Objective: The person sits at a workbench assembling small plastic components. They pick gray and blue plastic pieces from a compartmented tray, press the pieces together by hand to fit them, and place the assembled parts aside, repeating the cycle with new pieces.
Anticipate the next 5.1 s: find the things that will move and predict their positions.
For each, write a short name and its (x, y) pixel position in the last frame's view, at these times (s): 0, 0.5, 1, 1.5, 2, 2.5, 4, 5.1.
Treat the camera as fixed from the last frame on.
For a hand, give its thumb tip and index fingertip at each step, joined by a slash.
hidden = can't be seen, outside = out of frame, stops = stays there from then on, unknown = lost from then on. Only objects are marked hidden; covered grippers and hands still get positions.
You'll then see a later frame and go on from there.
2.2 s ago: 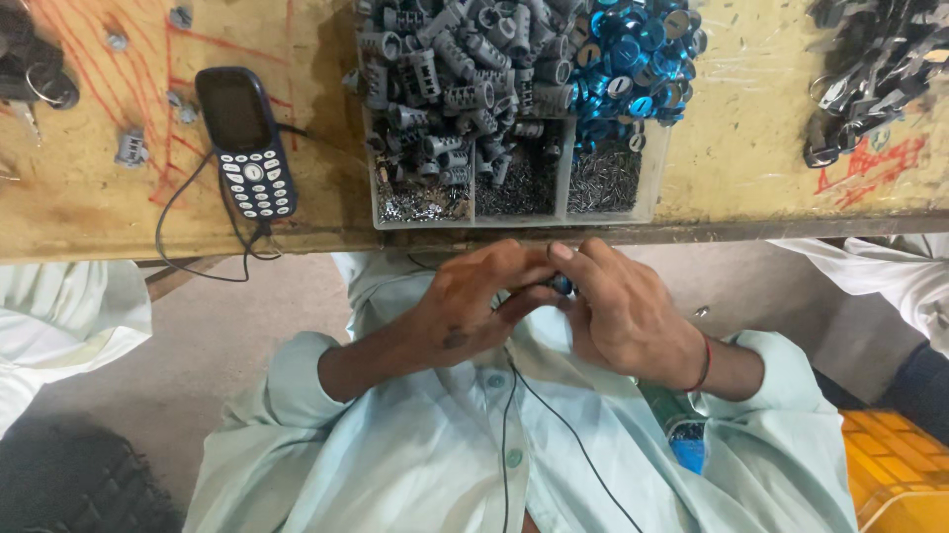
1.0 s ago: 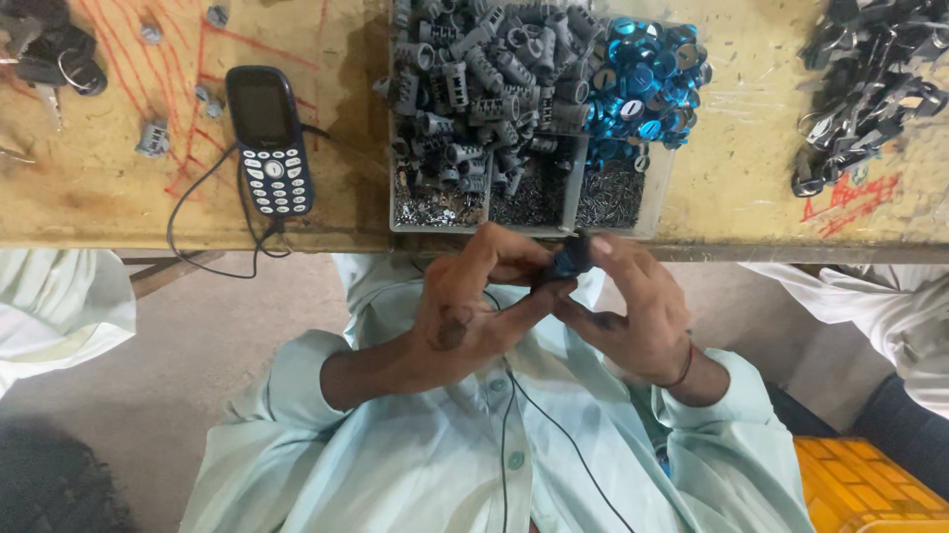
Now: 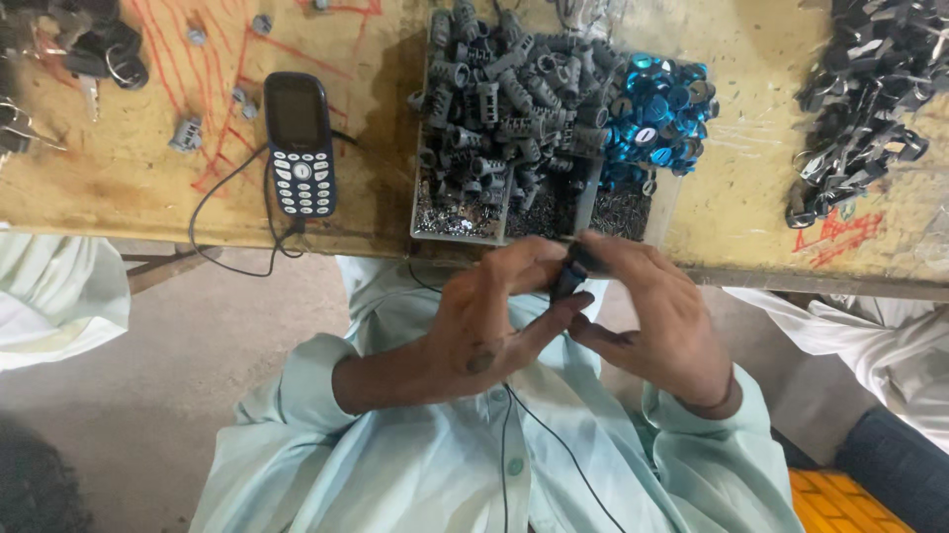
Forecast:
blue-capped lock cylinder with black key: (572, 272) (626, 125) outside outside outside outside hidden hidden
left hand: (571, 306)/(549, 251) (495, 284)/(491, 261) (438, 230)/(446, 221) (455, 234)/(464, 209) (492, 238)/(491, 231) (550, 255)/(551, 239) (543, 272)/(546, 260) (555, 277)/(565, 266)
right hand: (575, 314)/(604, 237) (628, 199)/(711, 57) (563, 222)/(567, 213) (557, 219)/(557, 206) (565, 223)/(567, 222) (584, 240)/(579, 242) (631, 233)/(643, 222) (580, 284)/(585, 270)

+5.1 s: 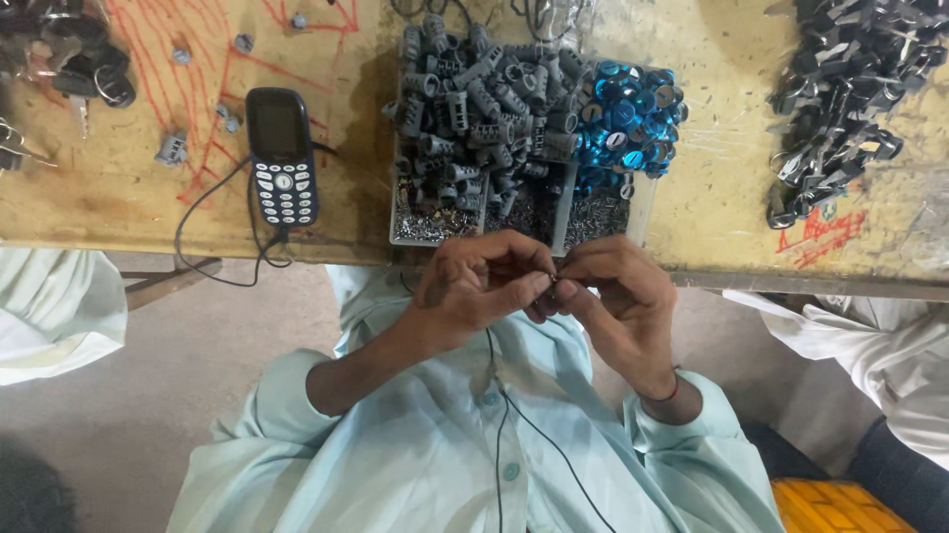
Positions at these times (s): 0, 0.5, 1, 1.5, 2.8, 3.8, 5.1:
gray plastic lock barrel: hidden hidden hidden hidden (545, 287) (556, 295) (529, 361)
left hand: (539, 282)/(549, 271) (539, 271)/(545, 262) (529, 300)/(530, 300) (537, 318)/(539, 312) (537, 300)/(522, 299) (546, 311)/(549, 290) (529, 371)/(529, 346)
right hand: (565, 289)/(569, 275) (557, 277)/(574, 268) (548, 253)/(551, 230) (516, 213)/(519, 195) (566, 290)/(553, 274) (600, 298)/(600, 272) (579, 244)/(588, 230)

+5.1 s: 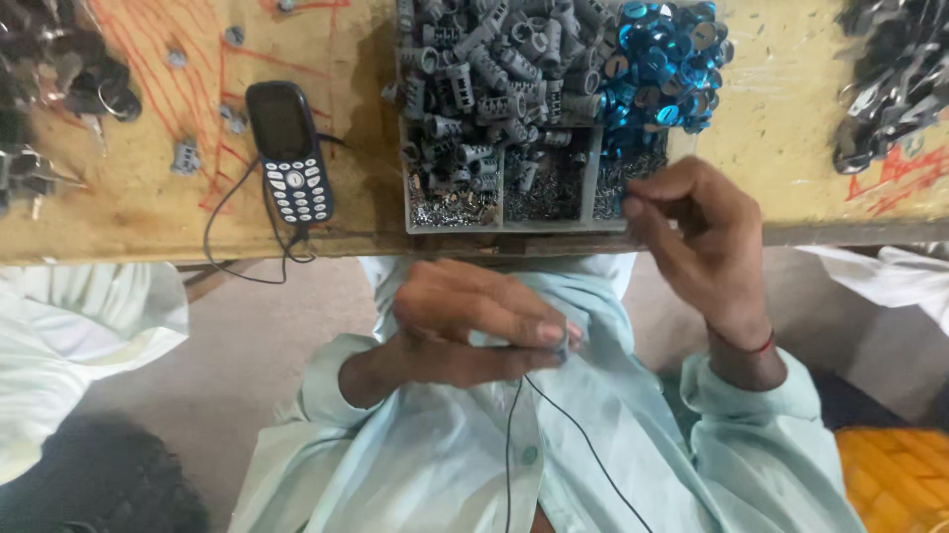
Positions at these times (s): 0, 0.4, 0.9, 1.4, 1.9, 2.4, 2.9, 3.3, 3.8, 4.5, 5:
gray plastic lock barrel: (560, 348) (566, 313) (548, 312) (565, 312) (556, 268) (578, 275) hidden hidden hidden (581, 270) (745, 126)
blue lock cap: hidden (571, 299) (618, 245) (574, 293) (600, 251) (604, 274) (580, 284) (557, 293) (581, 270) (673, 200) (753, 139)
black-headed keys on a ring: hidden hidden hidden hidden hidden hidden hidden hidden (636, 268) (624, 267) (759, 158)
left hand: (561, 357)/(559, 334) (552, 318)/(545, 298) (533, 313)/(531, 286) (554, 312)/(550, 292) (539, 290)/(553, 275) (560, 287)/(557, 284) (556, 284)/(558, 251) (559, 297)/(563, 272) (569, 273)/(589, 249) (591, 298)/(595, 230) (450, 216)/(445, 213)
right hand: (612, 212)/(621, 196) (597, 303)/(605, 288) (637, 250)/(632, 235) (591, 296)/(601, 280) (625, 269)/(614, 240) (626, 274)/(630, 260) (560, 288)/(580, 268) (844, 67)/(906, 63) (652, 262)/(649, 235) (635, 288)/(628, 213) (558, 212)/(580, 199)

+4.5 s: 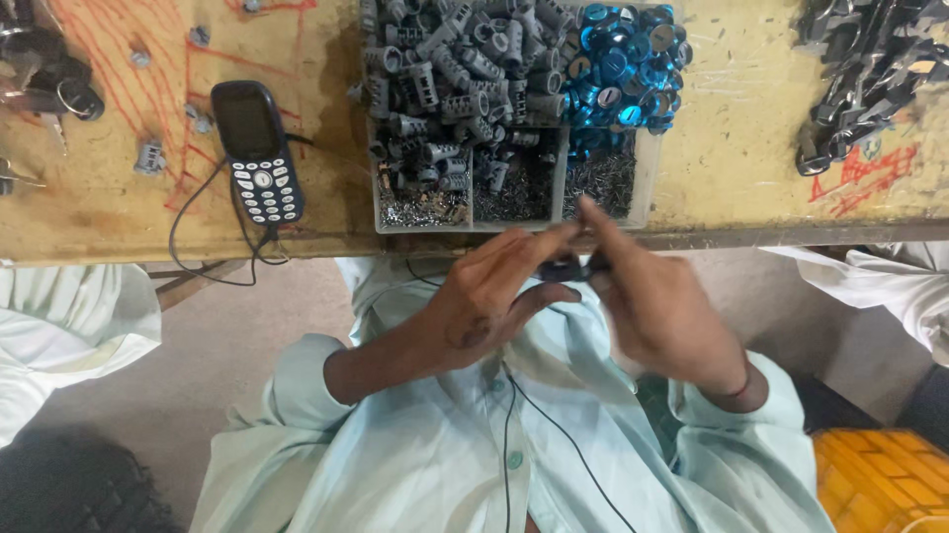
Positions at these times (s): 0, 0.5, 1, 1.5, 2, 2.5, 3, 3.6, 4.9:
gray plastic lock barrel: (555, 271) (708, 129) stops
blue lock cap: (642, 201) (716, 142) stops
black-headed keys on a ring: (596, 268) (723, 161) stops
left hand: (563, 299)/(565, 230) (425, 218)/(420, 215) (443, 226)/(430, 220) (543, 236)/(558, 210) (535, 236)/(542, 224) (530, 241)/(530, 228) (547, 258)/(547, 244) (555, 259)/(564, 247) (532, 298)/(539, 285)
right hand: (609, 289)/(599, 214) (532, 214)/(553, 201) (544, 194)/(549, 182) (574, 219)/(561, 222) (567, 221)/(555, 197) (632, 188)/(629, 184) (627, 202)/(630, 193) (570, 266)/(579, 252) (566, 294)/(570, 258)

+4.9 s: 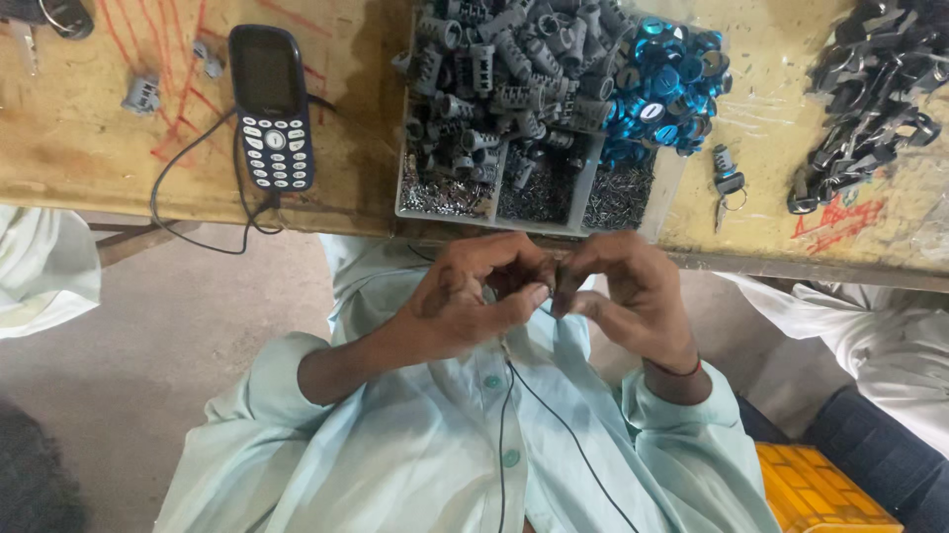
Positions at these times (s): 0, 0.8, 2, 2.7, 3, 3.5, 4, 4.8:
gray plastic lock barrel: hidden (564, 236) (560, 270) (560, 294) (565, 266) (575, 294) (567, 290) hidden
blue lock cap: hidden hidden hidden (658, 233) (617, 250) (601, 268) (583, 288) (564, 295)
left hand: (536, 300)/(542, 287) (547, 280)/(551, 269) (554, 285)/(561, 251) (544, 291)/(553, 273) (543, 292)/(554, 280) (564, 302)/(552, 303) (559, 305)/(554, 298) (543, 313)/(534, 306)
right hand: (566, 299)/(575, 264) (569, 249)/(583, 235) (551, 288)/(580, 256) (654, 236)/(661, 194) (612, 270)/(614, 249) (596, 300)/(586, 287) (592, 306)/(588, 271) (577, 310)/(582, 284)

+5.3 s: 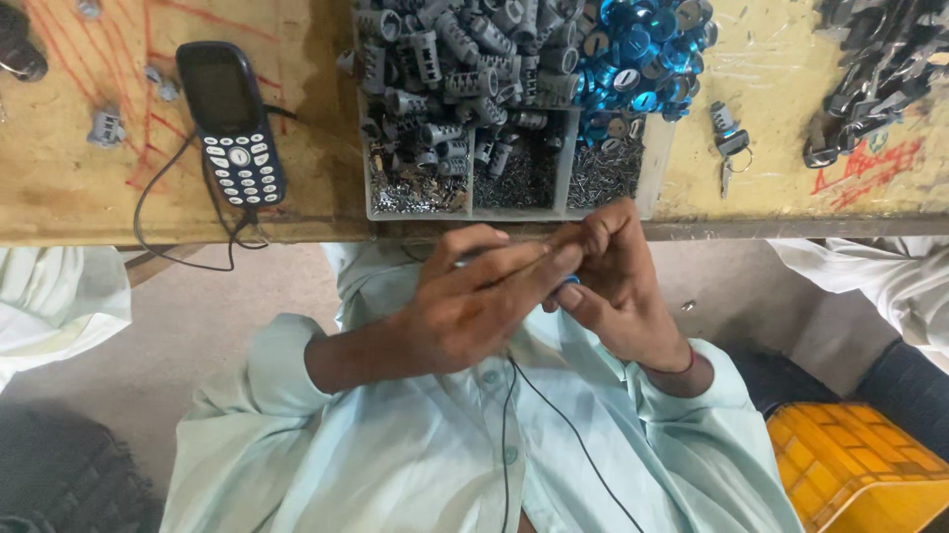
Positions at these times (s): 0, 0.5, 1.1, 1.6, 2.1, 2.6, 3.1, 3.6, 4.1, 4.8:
gray plastic lock barrel: (721, 116) (721, 116) (735, 102) (760, 193) (562, 226) (587, 196) (493, 200) (541, 162) (523, 189) (499, 219)
blue lock cap: (727, 130) (727, 130) (734, 117) (750, 205) (574, 232) (540, 220) (512, 211) (542, 179) (531, 208) (511, 230)
black-headed keys on a ring: (731, 150) (731, 150) (733, 149) (727, 233) (596, 241) (573, 224) (546, 237) (549, 220) (546, 232) (525, 251)
gray plastic lock barrel: hidden hidden hidden hidden (541, 268) (556, 290) (555, 286) (553, 283) (536, 270) (537, 296)
blue lock cap: (571, 281) (557, 254) (560, 268) (570, 279) (567, 273) (565, 267) (563, 275) (555, 260) (560, 270) (559, 280)
left hand: (535, 302)/(561, 266) (552, 268)/(568, 231) (557, 278)/(562, 244) (564, 286)/(567, 258) (554, 271)/(551, 234) (557, 277)/(564, 245) (550, 287)/(551, 255) (533, 269)/(563, 245) (551, 294)/(552, 253) (565, 302)/(550, 259)
right hand: (556, 287)/(585, 242) (753, 170)/(786, 169) (718, 164)/(755, 146) (680, 265)/(724, 245) (557, 264)/(590, 249) (560, 257)/(588, 248) (574, 260)/(589, 261) (532, 276)/(597, 258) (548, 274)/(594, 226) (544, 277)/(573, 237)

